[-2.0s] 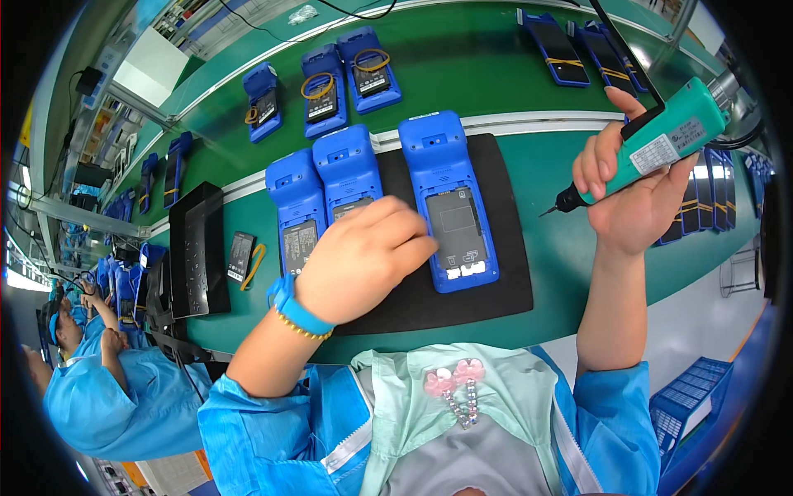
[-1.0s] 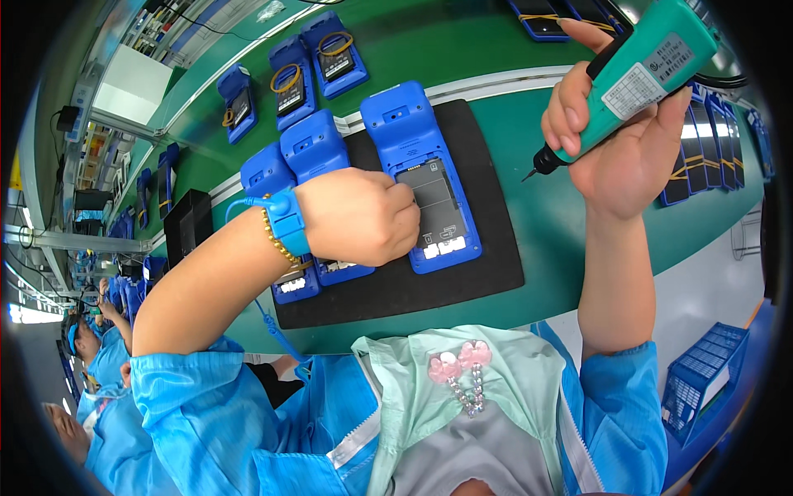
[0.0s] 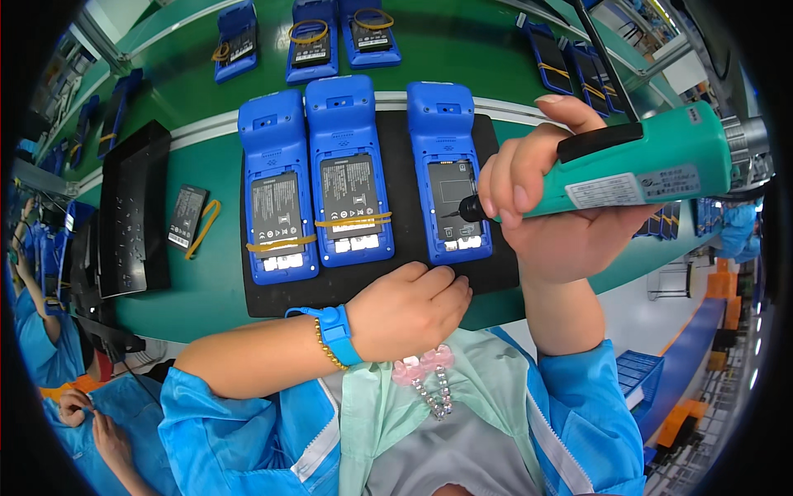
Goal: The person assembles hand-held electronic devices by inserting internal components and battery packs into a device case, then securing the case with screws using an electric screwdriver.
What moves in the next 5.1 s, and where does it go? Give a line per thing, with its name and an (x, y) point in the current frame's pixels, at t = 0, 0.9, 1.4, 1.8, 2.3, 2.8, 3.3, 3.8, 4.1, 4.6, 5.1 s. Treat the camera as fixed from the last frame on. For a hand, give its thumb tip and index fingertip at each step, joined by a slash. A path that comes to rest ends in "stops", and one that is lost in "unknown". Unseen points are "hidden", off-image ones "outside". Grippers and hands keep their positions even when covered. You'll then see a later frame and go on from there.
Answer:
green electric screwdriver: (619, 171) (585, 166) (583, 177) (574, 162) (576, 158) (576, 159) (574, 171) (610, 164) (683, 183) (670, 183) (662, 183)
left hand: (440, 318)/(461, 294) (438, 318)/(456, 296) (438, 318)/(457, 295) (439, 317)/(457, 294) (439, 317)/(456, 295) (439, 317)/(454, 293) (439, 317)/(456, 292) (437, 323)/(456, 303) (418, 233)/(436, 214) (424, 210)/(430, 205) (446, 216)/(454, 208)
right hand: (679, 186)/(538, 78) (656, 197)/(511, 79) (656, 229)/(495, 96) (637, 204)/(489, 83) (663, 193)/(487, 72) (657, 198)/(483, 80) (648, 238)/(482, 99) (687, 208)/(528, 61) (732, 232)/(660, 86) (706, 216)/(650, 111) (697, 209)/(638, 106)

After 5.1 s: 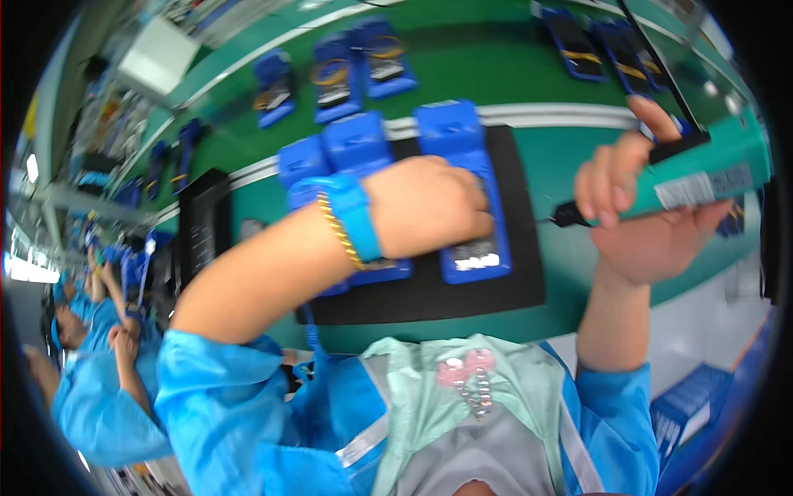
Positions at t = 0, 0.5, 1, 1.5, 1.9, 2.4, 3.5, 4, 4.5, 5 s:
green electric screwdriver: (682, 176) (619, 154) (523, 177) (494, 188) (498, 189) (491, 193) (482, 198) (482, 193) (481, 194) (541, 206)
left hand: (461, 234)/(472, 225) (462, 329)/(475, 315) (461, 337)/(476, 321) (462, 340)/(473, 323) stops
right hand: (734, 207)/(633, 79) (716, 195)/(511, 77) (615, 226)/(438, 125) (569, 228)/(421, 122) (582, 226)/(422, 111) (581, 224)/(415, 115) (557, 235)/(412, 119) (554, 222)/(412, 122) (550, 226)/(412, 114) (652, 257)/(442, 100)

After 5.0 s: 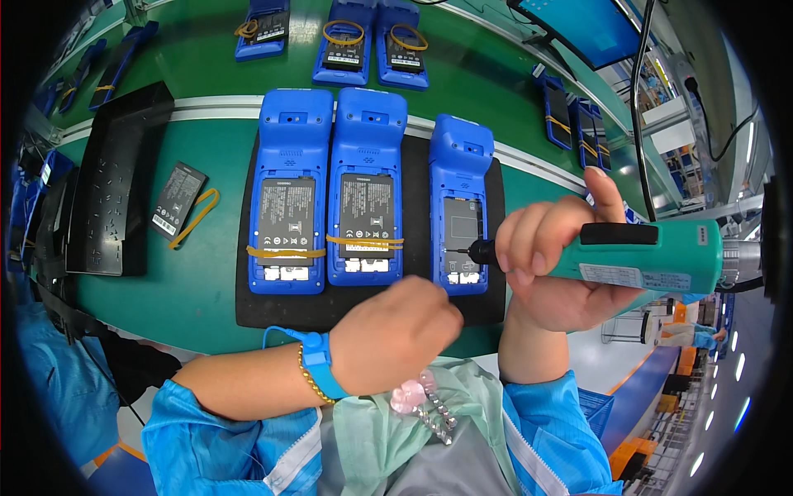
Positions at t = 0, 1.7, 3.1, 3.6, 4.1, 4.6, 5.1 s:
green electric screwdriver: (626, 255) (653, 360) (649, 311) (655, 300) (644, 303) (642, 307) (643, 272)
blue handheld device without battery: (460, 203) (482, 217) (420, 169) hidden hidden hidden hidden
left hand: (437, 340)/(441, 327) (428, 287)/(441, 267) (411, 263)/(326, 81) (58, 262)/(65, 204) unknown
right hand: (665, 292)/(591, 156) (663, 385)/(670, 304) (672, 337)/(667, 250) (674, 332)/(658, 222) (679, 347)/(661, 225) (674, 339)/(650, 229) (663, 299)/(624, 209)

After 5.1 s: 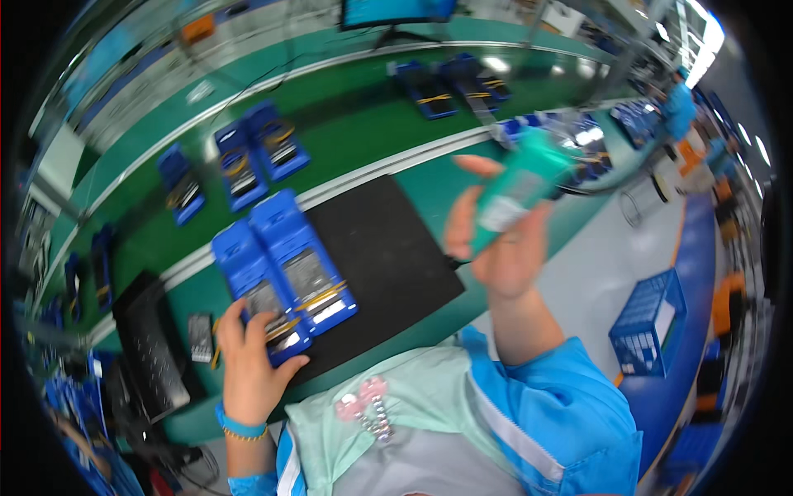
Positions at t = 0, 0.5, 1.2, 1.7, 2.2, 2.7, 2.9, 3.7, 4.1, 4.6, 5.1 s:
green electric screwdriver: (514, 192) (282, 251) (111, 335) (126, 339) (149, 328) (170, 314) (167, 313) (187, 323) (194, 303) (352, 166) (505, 280)
blue handheld device with rubber-banded battery: (523, 154) (523, 154) (518, 162) (357, 247) (371, 295) stops
blue handheld device with rubber-banded battery: (554, 156) (554, 156) (554, 156) (554, 156) (554, 156) (546, 149) (547, 146) (398, 215) (401, 220) (417, 259) (417, 259)
left hand: (300, 363)/(269, 318) (270, 270)/(287, 201) (85, 374)/(70, 296) (96, 379)/(87, 291) (118, 370)/(109, 276) (136, 352)/(127, 257) (129, 350)/(126, 257) (153, 358)/(151, 268) (178, 340)/(172, 246) (386, 233)/(323, 152) (404, 268)/(402, 182)
right hand: (552, 199)/(464, 159) (370, 289)/(360, 177) (530, 182)/(531, 168) (383, 242)/(371, 224) (417, 213)/(423, 194) (544, 166)/(559, 148) (550, 166)/(558, 157) (410, 213)/(410, 190) (414, 208)/(423, 169) (357, 241)/(329, 179) (483, 363)/(433, 306)

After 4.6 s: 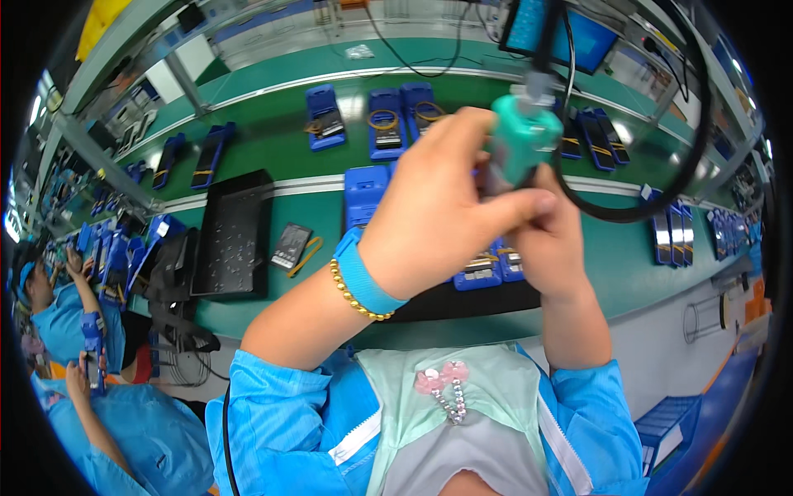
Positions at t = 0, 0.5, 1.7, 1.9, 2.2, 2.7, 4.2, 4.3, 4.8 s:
green electric screwdriver: (518, 149) (599, 270) (684, 340) (691, 340) (684, 340) (691, 332) (652, 250) (627, 231) (546, 226)
left hand: (527, 205)/(504, 129) (538, 229)/(546, 176) outside outside unknown
right hand: (495, 209)/(494, 153) (558, 338)/(541, 273) (656, 356)/(679, 319) (659, 358)/(683, 324) (641, 353)/(674, 327) (654, 340)/(680, 318) (628, 273)/(642, 220) (620, 247)/(622, 195) (569, 272)/(529, 172)

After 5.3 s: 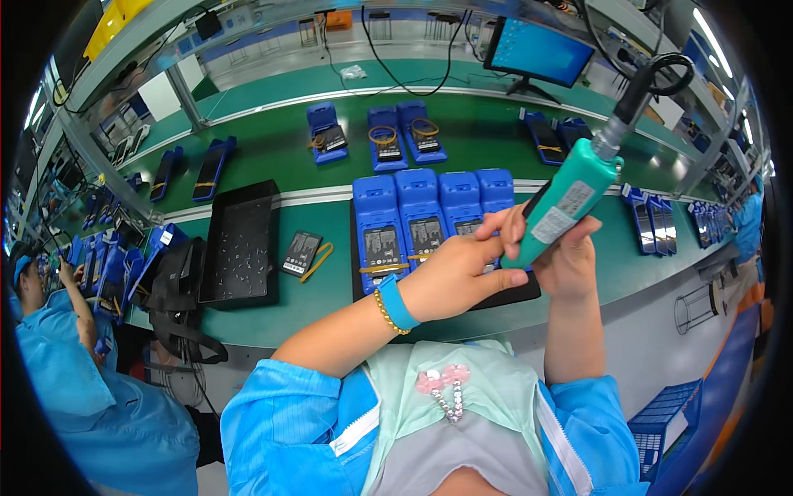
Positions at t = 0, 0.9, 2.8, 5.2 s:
green electric screwdriver: (558, 208) (407, 199) (367, 201) (362, 201)
left hand: (516, 287)/(509, 268) (375, 309)/(371, 281) unknown
right hand: (606, 223)/(510, 227) (457, 193)/(369, 227) (353, 212)/(358, 233) (350, 218)/(351, 229)

